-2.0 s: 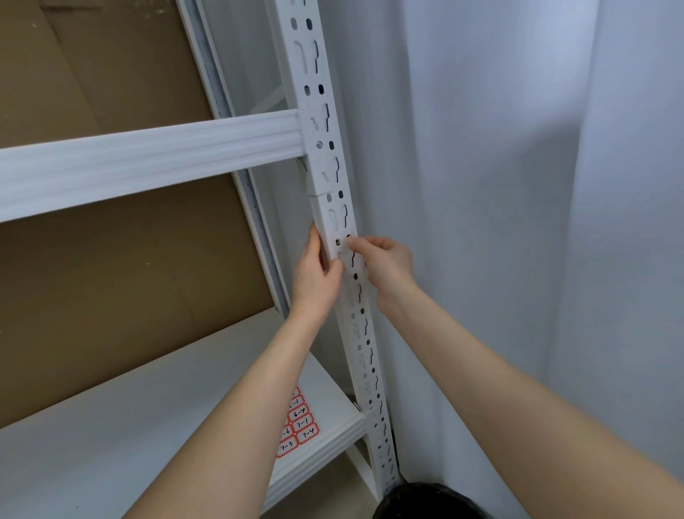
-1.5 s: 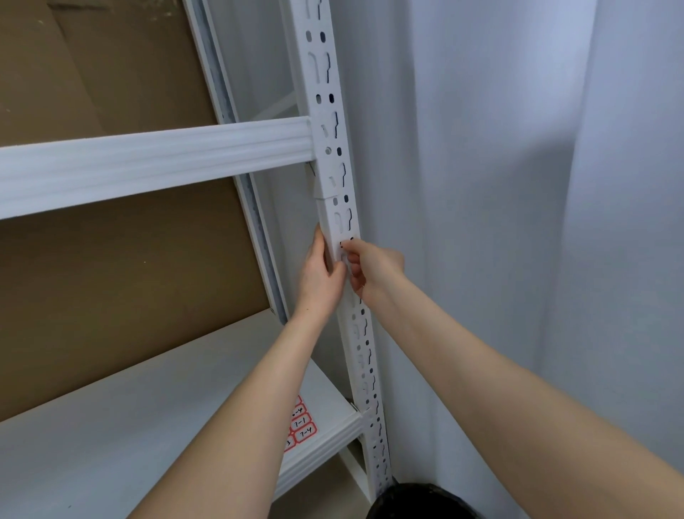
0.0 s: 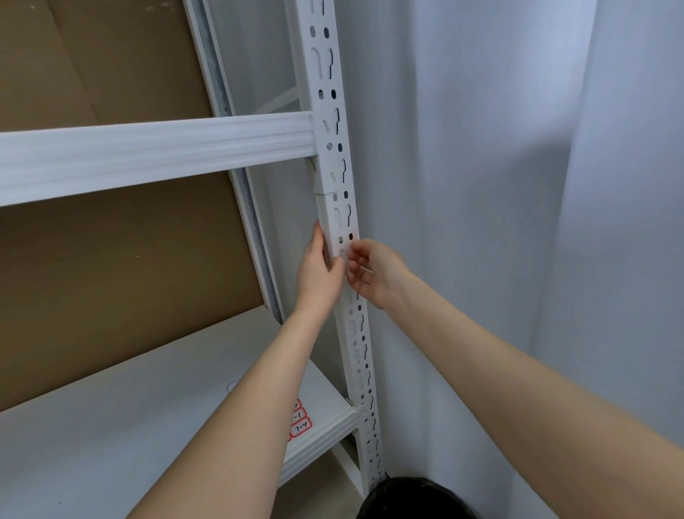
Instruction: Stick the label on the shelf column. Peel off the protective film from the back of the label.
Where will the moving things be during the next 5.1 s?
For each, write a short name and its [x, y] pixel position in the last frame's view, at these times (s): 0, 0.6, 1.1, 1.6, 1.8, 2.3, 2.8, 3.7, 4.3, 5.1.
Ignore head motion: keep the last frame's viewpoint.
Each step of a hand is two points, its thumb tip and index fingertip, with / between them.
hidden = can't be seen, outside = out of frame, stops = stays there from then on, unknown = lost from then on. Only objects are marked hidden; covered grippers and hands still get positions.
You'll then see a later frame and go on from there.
small translucent label film scrap: [348, 253] [361, 273] [384, 341] [384, 359] [383, 366] hidden hidden hidden hidden hidden
left hand: [335, 257]/[327, 216] [334, 258]/[326, 218] [374, 336]/[376, 315] [382, 396]/[395, 393] [378, 366]/[386, 363] [333, 224]/[302, 206] [334, 223]/[313, 202] stops
right hand: [350, 250]/[348, 251] [358, 266]/[362, 272] [387, 358]/[384, 354] [418, 438]/[408, 430] [397, 389]/[406, 402] [359, 231]/[359, 232] [354, 233]/[352, 232] [354, 235]/[354, 233] [353, 239]/[356, 234] [355, 241]/[355, 236]

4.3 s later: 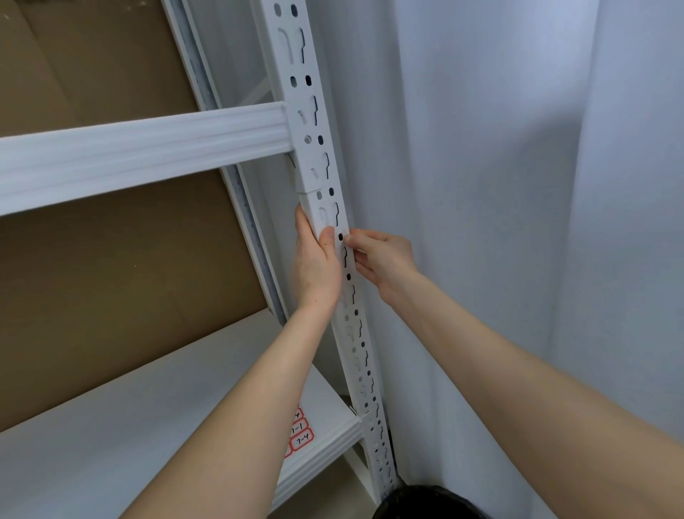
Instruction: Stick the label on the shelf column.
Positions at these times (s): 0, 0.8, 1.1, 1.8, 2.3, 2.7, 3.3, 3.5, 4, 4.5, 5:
right hand: [343, 239]/[345, 234] [345, 241]/[344, 235] [342, 235]/[345, 234] [338, 232]/[343, 236] [345, 240]/[347, 234] [345, 237]/[344, 235] [346, 244]/[345, 245] [351, 256]/[343, 244] [347, 243]/[346, 242] [344, 249]/[344, 242] [352, 234]/[358, 256]

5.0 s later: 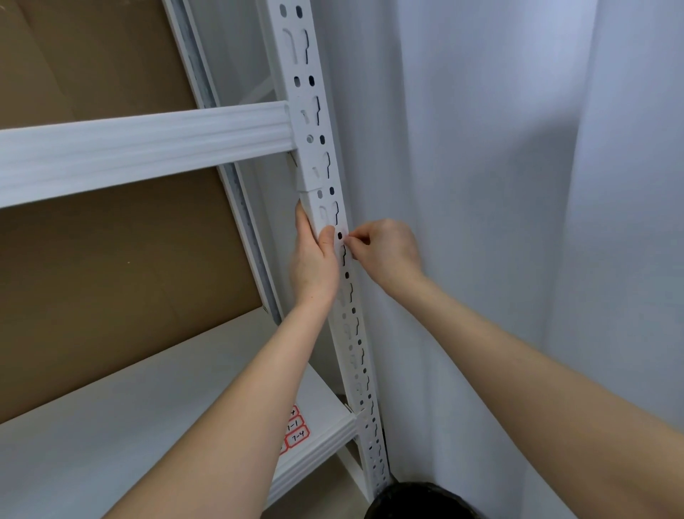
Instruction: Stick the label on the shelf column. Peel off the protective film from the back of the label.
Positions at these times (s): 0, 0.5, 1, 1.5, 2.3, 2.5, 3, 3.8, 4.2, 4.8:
small translucent label film scrap: hidden hidden hidden hidden hidden hidden [355, 249] [359, 235] [385, 306] [436, 491]
left hand: [322, 223]/[298, 199] [323, 224]/[296, 199] [322, 224]/[297, 200] [322, 224]/[297, 199] [323, 224]/[298, 199] [324, 224]/[299, 198] [325, 225]/[299, 199] [311, 245]/[316, 253] [382, 318]/[388, 325] [418, 492]/[418, 498]
right hand: [351, 233]/[356, 255] [350, 231]/[358, 253] [354, 234]/[357, 253] [349, 235]/[350, 251] [345, 244]/[346, 241] [341, 237]/[345, 238] [353, 261]/[345, 250] [359, 238]/[367, 249] [381, 292]/[378, 294] [443, 495]/[436, 498]

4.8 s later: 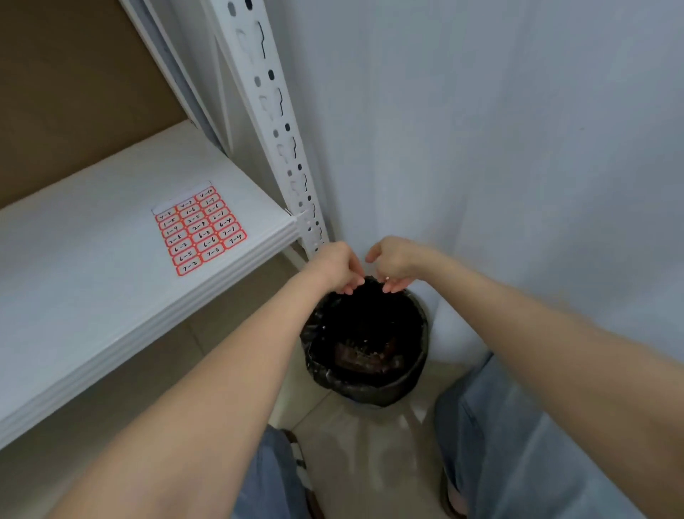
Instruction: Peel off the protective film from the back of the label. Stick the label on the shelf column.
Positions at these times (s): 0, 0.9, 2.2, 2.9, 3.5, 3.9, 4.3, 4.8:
left hand: [356, 277]/[356, 282] outside outside outside outside outside outside outside
right hand: [378, 276]/[371, 279] outside/[289, 15] outside outside outside outside outside outside

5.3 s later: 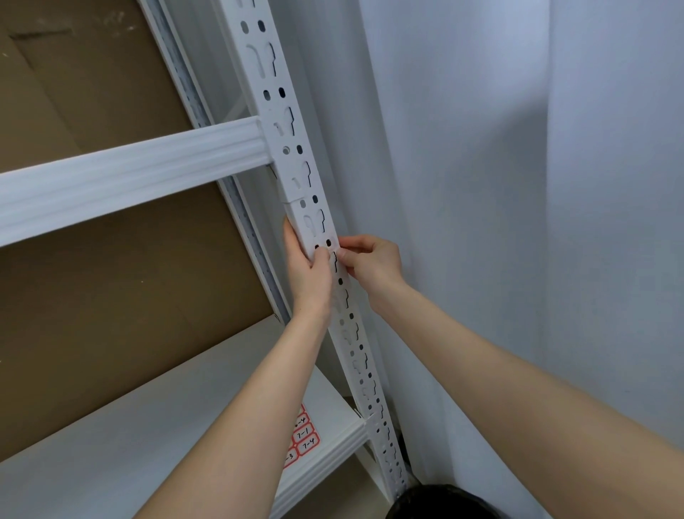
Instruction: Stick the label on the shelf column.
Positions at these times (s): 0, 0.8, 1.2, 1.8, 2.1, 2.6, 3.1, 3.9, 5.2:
left hand: [318, 250]/[289, 211] [320, 248]/[295, 212] [319, 252]/[295, 213] [311, 239]/[313, 224] [320, 257]/[304, 217] [320, 253]/[305, 219] [312, 231]/[312, 233] stops
right hand: [336, 252]/[335, 242] [337, 251]/[336, 242] [337, 252]/[335, 242] [347, 265]/[341, 259] [334, 231]/[324, 240] [334, 248]/[322, 243] [331, 246]/[326, 253] [323, 248]/[338, 256] [337, 245]/[339, 244]

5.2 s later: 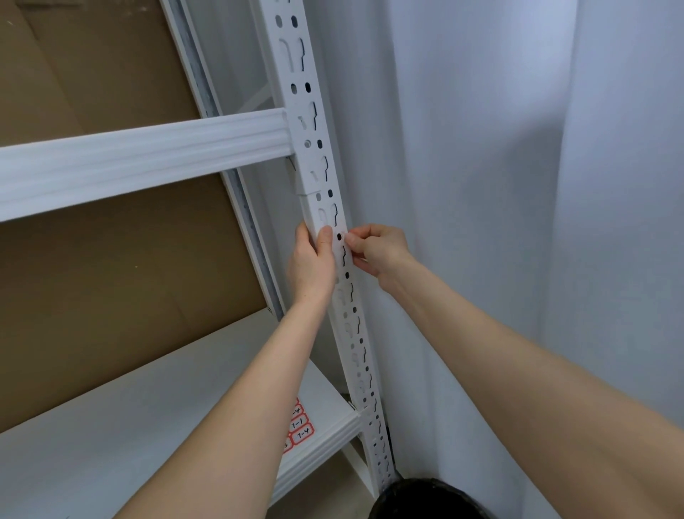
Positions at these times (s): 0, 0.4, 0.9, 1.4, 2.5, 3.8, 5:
right hand: [346, 239]/[348, 239] [339, 235]/[345, 236] [343, 234]/[351, 246] [336, 228]/[351, 243] [340, 238]/[347, 246] [338, 237]/[344, 242] [345, 241]/[352, 253]

